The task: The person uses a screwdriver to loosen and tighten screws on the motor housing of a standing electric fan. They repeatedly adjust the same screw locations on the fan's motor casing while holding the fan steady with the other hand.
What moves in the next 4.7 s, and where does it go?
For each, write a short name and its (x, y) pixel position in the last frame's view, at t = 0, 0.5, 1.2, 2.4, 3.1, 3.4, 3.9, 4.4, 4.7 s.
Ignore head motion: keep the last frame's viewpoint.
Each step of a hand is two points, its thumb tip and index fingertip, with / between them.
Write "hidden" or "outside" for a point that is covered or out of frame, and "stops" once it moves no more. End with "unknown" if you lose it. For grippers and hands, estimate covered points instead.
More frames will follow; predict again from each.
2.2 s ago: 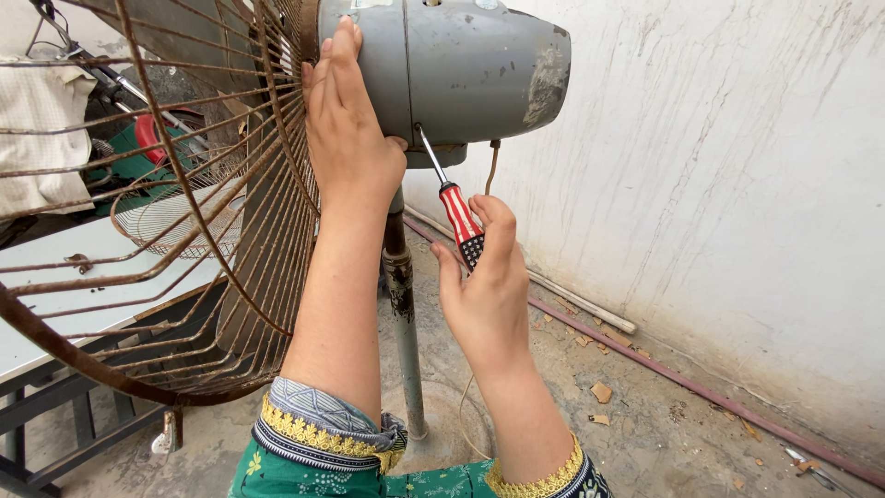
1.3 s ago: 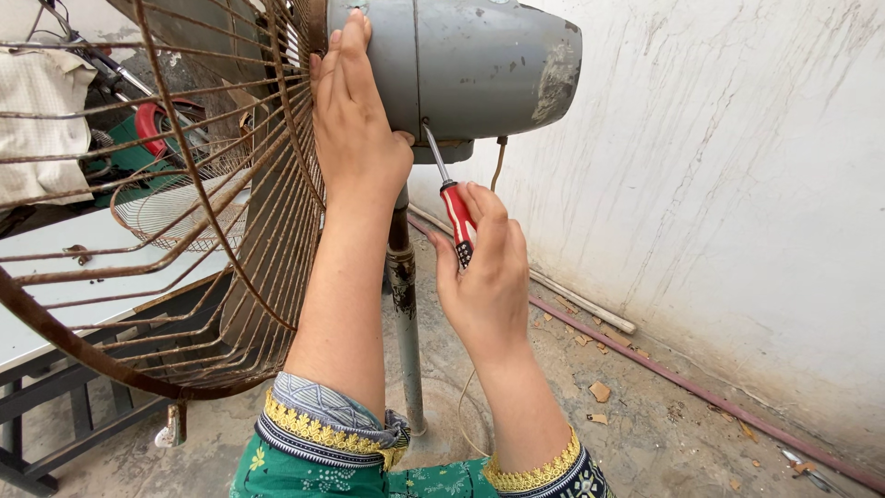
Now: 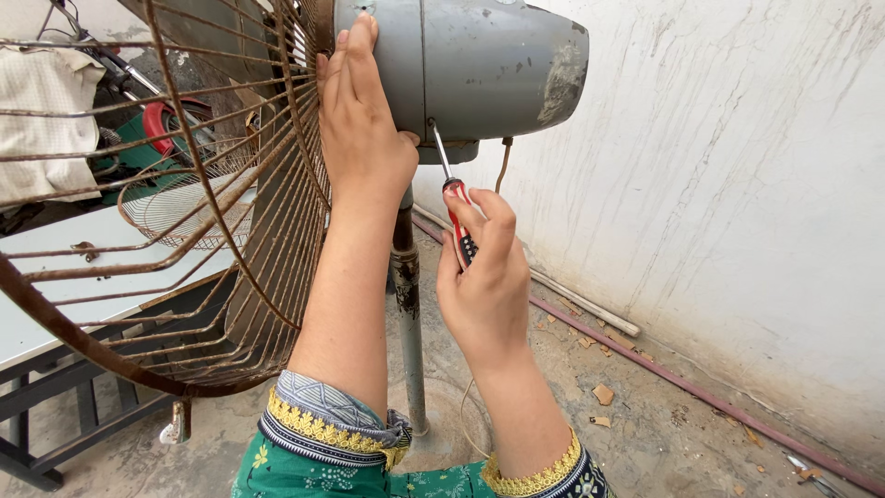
grey pedestal fan with rusty cage: (354, 65) (347, 66) (347, 69) (345, 64) (339, 66) (340, 69) (334, 68) (321, 70) (326, 80)
small dark screw: (431, 123) (427, 122) (425, 122) (424, 121) (419, 121) (421, 122) (414, 121) (408, 124) (409, 132)
left hand: (401, 119)/(369, 22) (398, 119)/(366, 22) (394, 116)/(365, 21) (384, 109)/(362, 18) (386, 113)/(359, 20) (384, 115)/(358, 22) (380, 112)/(351, 21) (395, 117)/(386, 73) (392, 114)/(385, 64)
right hand: (444, 230)/(476, 193) (460, 232)/(505, 194) (469, 229)/(508, 200) (453, 234)/(506, 182) (459, 231)/(517, 186) (454, 235)/(502, 189) (450, 229)/(484, 185) (448, 233)/(477, 188) (456, 240)/(493, 197)

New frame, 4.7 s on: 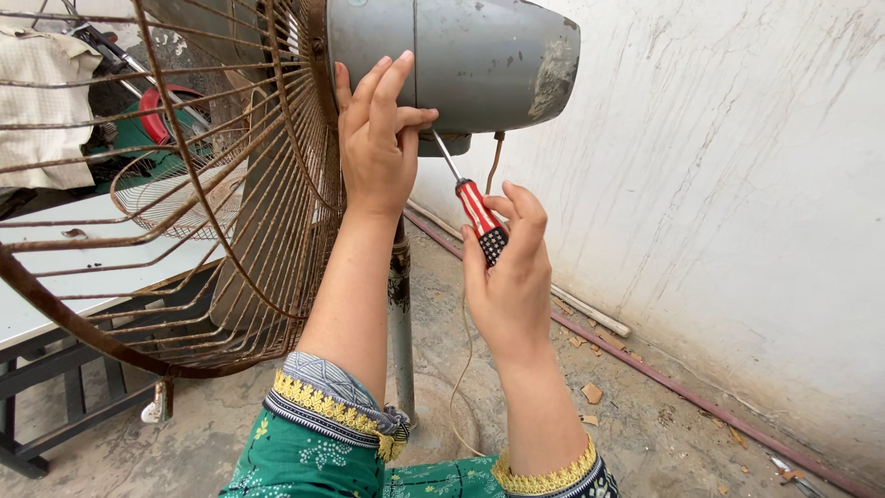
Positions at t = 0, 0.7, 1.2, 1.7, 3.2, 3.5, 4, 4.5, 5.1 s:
red, white and black flag-pattern screwdriver: (473, 203) (500, 217) (503, 216) (486, 129) outside outside outside outside outside
small dark screw: (426, 123) (430, 121) (427, 153) (396, 133) outside outside hidden outside outside
left hand: (409, 105)/(406, 55) (417, 107)/(394, 84) (417, 152)/(358, 120) (391, 135)/(313, 116) outside outside unknown
right hand: (469, 230)/(508, 187) (496, 246)/(546, 209) (498, 247)/(552, 225) (483, 164)/(531, 147) (464, 9)/outside outside outside outside outside

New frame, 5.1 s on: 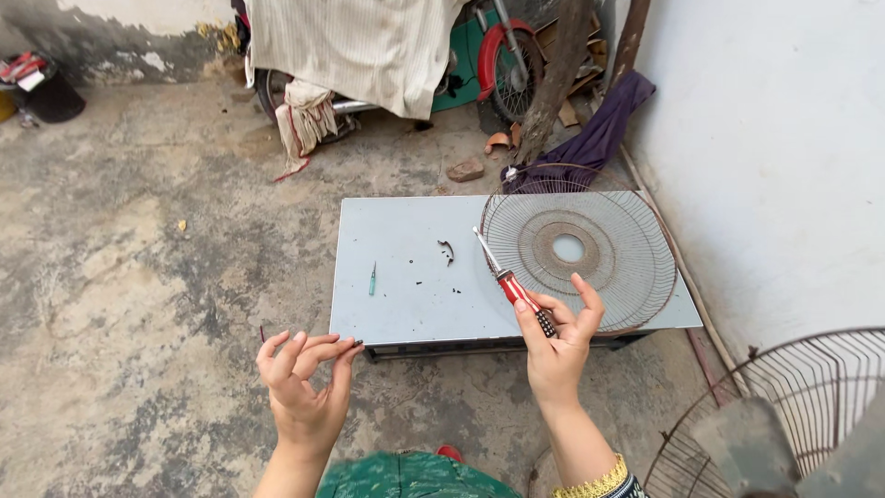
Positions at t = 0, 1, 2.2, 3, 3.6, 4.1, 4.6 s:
red, white and black flag-pattern screwdriver: (510, 285) (511, 203) (511, 235) (550, 200) (644, 164) (829, 189) outside
small dark screw: (358, 343) (434, 258) (446, 286) (470, 230) stops
left hand: (347, 348)/(308, 335) (432, 249)/(419, 232) (441, 280)/(444, 263) (461, 202)/(459, 173) (528, 146)/(538, 90) (548, 220)/(560, 151) (495, 291)/(505, 219)
right hand: (521, 308)/(570, 279) (513, 209)/(544, 204) (514, 241)/(542, 237) (551, 210)/(586, 208) (633, 193)/(710, 175) (790, 223)/outside outside

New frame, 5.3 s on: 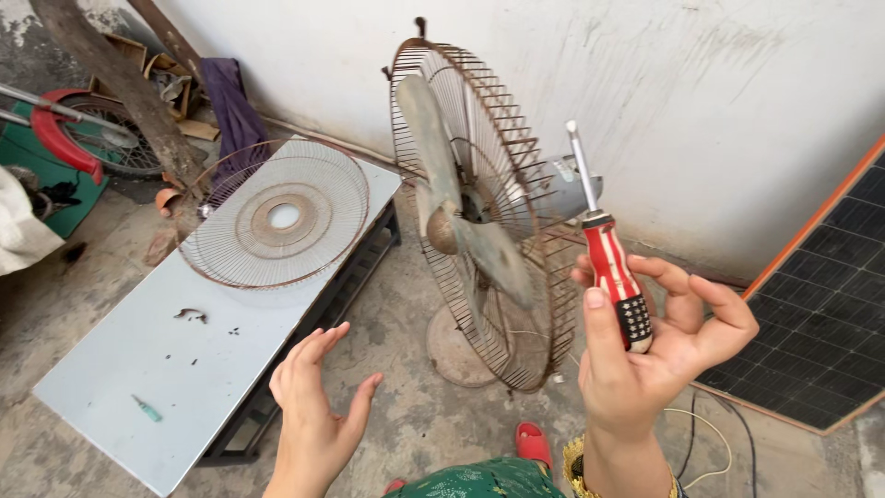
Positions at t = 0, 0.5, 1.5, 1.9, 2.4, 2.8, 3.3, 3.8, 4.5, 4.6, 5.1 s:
red, white and black flag-pattern screwdriver: (604, 246) (659, 248) (518, 282) (514, 251) (503, 221) (500, 190) (484, 183) (493, 180) (466, 179) (461, 179) (454, 180)
grey pedestal fan with rusty cage: (491, 210) (491, 210) (436, 241) (421, 219) (417, 194) (401, 206) (395, 226) (399, 228) (412, 225) stops
left hand: (374, 380)/(329, 333) (533, 370)/(478, 320) (342, 351)/(313, 310) (265, 274)/(256, 232) (239, 206)/(234, 171) (200, 215)/(203, 191) (364, 275)/(323, 267) (459, 287)/(412, 253) (470, 268)/(418, 234) (469, 267)/(416, 234) (461, 262)/(408, 239)
right hand: (593, 292)/(688, 284) (663, 283)/(745, 250) (525, 300)/(550, 269) (521, 268)/(550, 236) (510, 233)/(540, 200) (508, 200)/(540, 167) (495, 191)/(522, 149) (500, 186)/(525, 144) (476, 185)/(496, 149) (471, 185)/(490, 148) (462, 184)/(478, 151)

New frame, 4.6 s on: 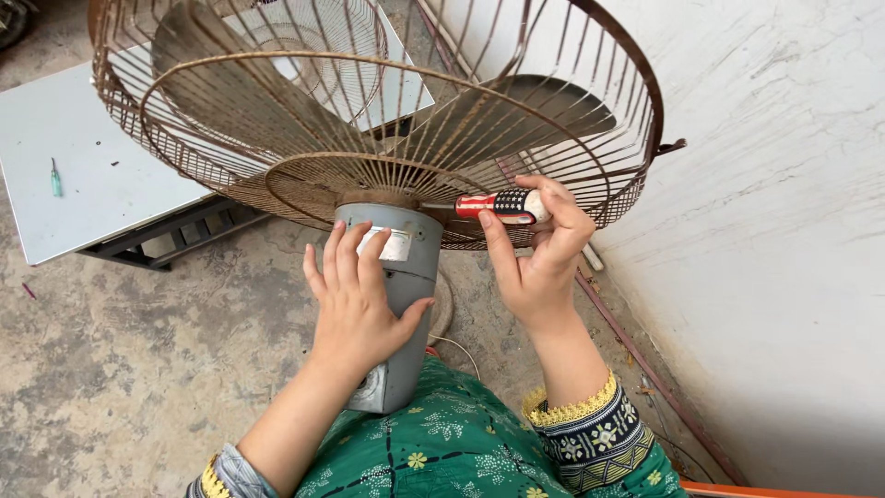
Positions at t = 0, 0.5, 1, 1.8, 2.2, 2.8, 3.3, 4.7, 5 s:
red, white and black flag-pattern screwdriver: (477, 206) (467, 200) (472, 197) (469, 193) (470, 191) (469, 185) (469, 189) (465, 180) (459, 186)
left hand: (426, 304)/(380, 230) (421, 290)/(369, 228) stops
right hand: (488, 219)/(543, 197) (478, 209)/(525, 188) (481, 205)/(529, 186) (479, 200)/(524, 176) (481, 196)/(528, 175) (477, 189)/(525, 161) (483, 200)/(521, 171) (495, 192)/(534, 142) (468, 193)/(493, 152)

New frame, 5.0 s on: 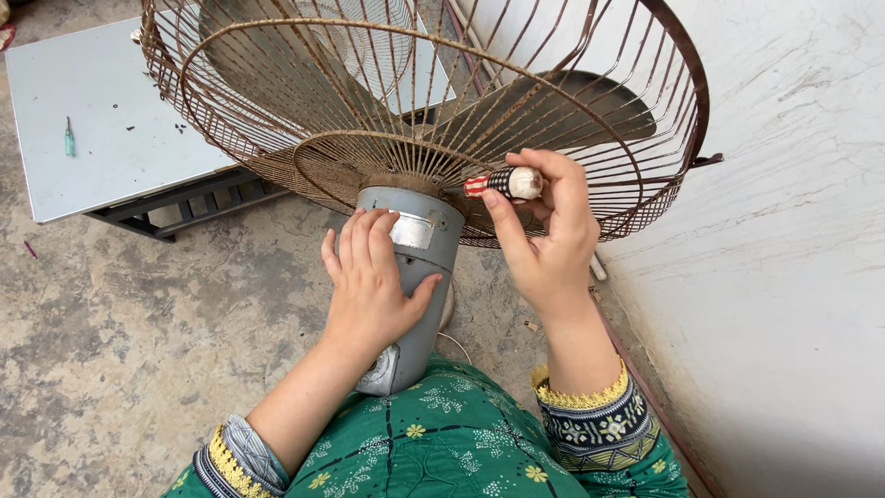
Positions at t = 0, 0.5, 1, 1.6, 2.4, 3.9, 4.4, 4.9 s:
red, white and black flag-pattern screwdriver: (487, 185) (497, 180) (497, 178) (496, 182) (496, 184) (490, 186) (506, 183) (501, 175)
right hand: (495, 193)/(528, 156) (516, 179)/(552, 150) (515, 179)/(546, 148) (514, 185)/(542, 153) (491, 170)/(540, 167) (480, 196)/(526, 157) (507, 174)/(581, 177) (491, 172)/(553, 158)

